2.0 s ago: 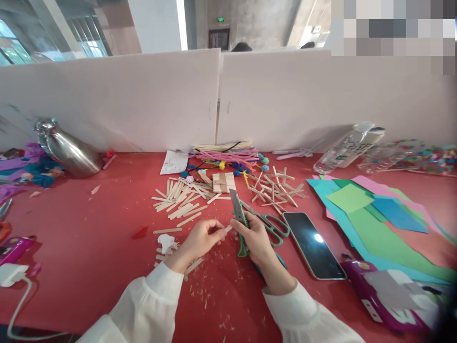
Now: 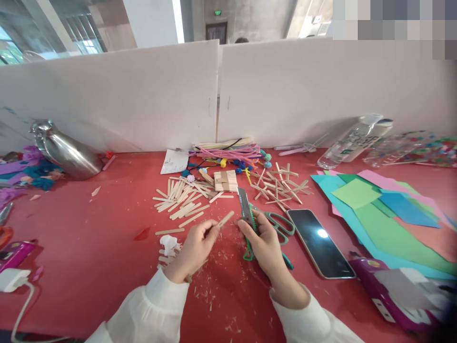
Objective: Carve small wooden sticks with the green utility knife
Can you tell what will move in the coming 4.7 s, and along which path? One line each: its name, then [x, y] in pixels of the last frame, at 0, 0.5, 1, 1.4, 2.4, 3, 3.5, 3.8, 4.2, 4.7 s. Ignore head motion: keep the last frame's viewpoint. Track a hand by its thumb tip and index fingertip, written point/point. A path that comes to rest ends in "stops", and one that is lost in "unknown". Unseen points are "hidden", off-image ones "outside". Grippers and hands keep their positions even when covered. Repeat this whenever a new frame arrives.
green utility knife: [248, 222] [233, 239] [234, 244] [230, 238] [232, 236] [245, 227] [238, 232] [245, 228] [239, 231] [232, 240]
small flat wooden stick: [223, 222] [209, 209] [211, 208] [209, 205] [206, 205] [225, 235] [224, 237] [227, 238] [212, 211] [208, 209]
left hand: [220, 227]/[218, 238] [205, 214]/[208, 217] [210, 217]/[212, 210] [207, 213]/[207, 225] [201, 210]/[202, 217] [226, 234]/[224, 241] [227, 233]/[215, 244] [228, 241]/[228, 248] [211, 219]/[212, 225] [205, 215]/[207, 220]
right hand: [238, 221]/[242, 215] [227, 244]/[220, 222] [226, 238]/[223, 219] [230, 244]/[219, 220] [232, 238]/[226, 218] [234, 224]/[238, 219] [228, 230]/[231, 223] [235, 225]/[238, 220] [235, 234]/[235, 211] [230, 244]/[219, 220]

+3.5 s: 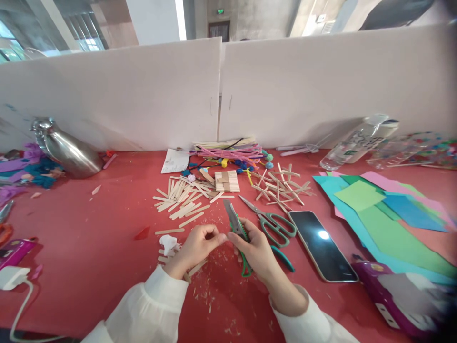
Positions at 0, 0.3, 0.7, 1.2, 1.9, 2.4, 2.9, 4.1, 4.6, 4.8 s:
green utility knife: [239, 233] [246, 230] [240, 232] [233, 241] [231, 244] [228, 245] [229, 241] [228, 244] [239, 233] [243, 228]
small flat wooden stick: [224, 238] [227, 239] [212, 212] [208, 209] [209, 211] [208, 211] [209, 211] [208, 213] [203, 209] [219, 222]
left hand: [228, 234]/[215, 245] [229, 242]/[228, 249] [211, 219]/[212, 225] [206, 216]/[208, 221] [204, 218]/[206, 222] [205, 217]/[206, 223] [205, 218]/[205, 224] [204, 219]/[203, 226] [202, 215]/[201, 222] [215, 226]/[216, 229]
right hand: [229, 231]/[232, 224] [235, 226]/[239, 220] [236, 235]/[236, 212] [231, 246]/[219, 221] [231, 245]/[218, 223] [228, 247]/[217, 223] [225, 246]/[218, 223] [232, 247]/[216, 225] [239, 238]/[231, 216] [234, 230]/[235, 228]

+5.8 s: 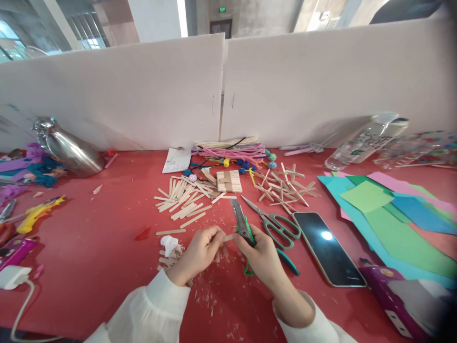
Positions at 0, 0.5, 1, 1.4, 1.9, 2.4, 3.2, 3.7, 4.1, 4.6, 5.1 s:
green utility knife: [243, 232] [244, 231] [241, 234] [257, 225] [253, 226] [247, 230] [249, 228] [235, 239] [235, 242] [234, 246] [232, 244]
small flat wooden stick: [227, 238] [228, 241] [227, 239] [231, 231] [230, 234] [229, 237] [216, 215] [212, 211] [212, 212] stops
left hand: [224, 232]/[220, 248] [230, 239]/[225, 248] [227, 236]/[217, 249] [221, 227]/[215, 242] [222, 230]/[226, 241] [228, 238]/[223, 252] [214, 223]/[216, 234] [209, 219]/[211, 224] [207, 219]/[209, 228] stops
right hand: [235, 234]/[240, 240] [235, 234]/[238, 238] [232, 237]/[239, 242] [244, 227]/[247, 230] [241, 230]/[244, 231] [237, 234]/[242, 240] [241, 230]/[242, 220] [232, 245]/[224, 222] [234, 245]/[223, 223] [234, 248]/[222, 226] [227, 249]/[220, 225]

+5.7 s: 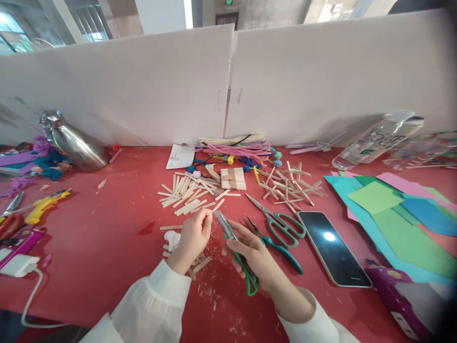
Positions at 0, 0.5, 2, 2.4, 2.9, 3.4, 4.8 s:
green utility knife: [236, 248] [250, 231] [253, 230] [252, 229] stops
small flat wooden stick: [215, 208] [210, 206] [231, 235] [232, 235] [230, 237] [229, 237] [231, 242]
left hand: [210, 215]/[212, 221] [209, 214]/[210, 221] [229, 229]/[224, 240] [231, 235]/[229, 243] [232, 236]/[223, 245] [227, 235]/[219, 245] [233, 238]/[222, 252]
right hand: [227, 239]/[224, 223] [241, 224]/[242, 213] [240, 226]/[248, 231] [240, 228]/[248, 232] stops

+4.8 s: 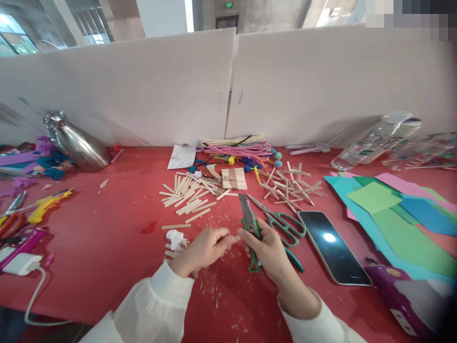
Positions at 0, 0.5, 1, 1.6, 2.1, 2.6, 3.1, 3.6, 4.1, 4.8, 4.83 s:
green utility knife: [251, 229] [258, 225] [263, 221] [241, 232] [243, 235] [242, 235] [237, 238] [239, 246] [239, 244] [242, 234] [246, 231]
small flat wooden stick: [232, 240] [232, 239] [233, 221] [217, 206] [216, 206] [216, 207] [217, 209] [217, 209] [217, 209] [215, 209] [213, 206]
left hand: [235, 236]/[223, 249] [227, 225]/[228, 230] [227, 225]/[225, 235] [214, 214]/[216, 214] [214, 213]/[216, 216] [212, 216]/[216, 214] [211, 216]/[214, 218] [211, 215]/[214, 223] [211, 215]/[213, 221] [207, 213]/[209, 220] [206, 212]/[207, 218]
right hand: [238, 228]/[247, 232] [245, 222]/[252, 226] [250, 221]/[257, 227] [237, 235]/[234, 231] [239, 236]/[235, 230] [236, 236]/[234, 233] [231, 239]/[234, 243] [232, 236]/[231, 244] [232, 236]/[236, 246] [240, 234]/[239, 234] [243, 231]/[242, 232]

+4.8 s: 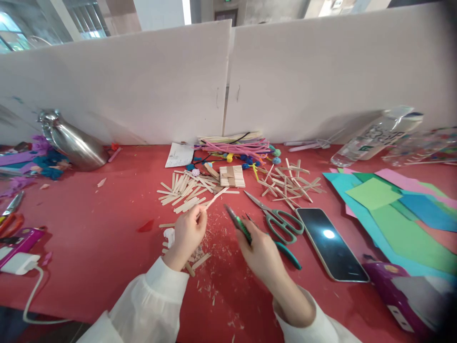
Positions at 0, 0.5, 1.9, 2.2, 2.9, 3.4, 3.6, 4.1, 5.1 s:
green utility knife: [242, 229] [257, 224] [237, 232] [237, 233] [241, 237] [235, 243] [235, 242] [250, 228] [241, 229]
small flat wooden stick: [209, 204] [231, 226] [211, 209] [212, 210] [212, 213] [211, 210] [211, 207] [214, 197] [206, 204]
left hand: [203, 211]/[204, 217] [229, 230]/[223, 241] [207, 211]/[206, 216] [207, 211]/[207, 216] [209, 211]/[208, 216] [206, 210]/[208, 214] [205, 208]/[206, 214] [208, 194]/[208, 205] [209, 200]/[205, 208]
right hand: [240, 229]/[239, 230] [244, 217]/[250, 224] [235, 234]/[226, 222] [236, 234]/[226, 222] [242, 236]/[227, 224] [226, 239]/[220, 236] [227, 235]/[224, 236] [238, 228]/[235, 215] [242, 232]/[234, 222]

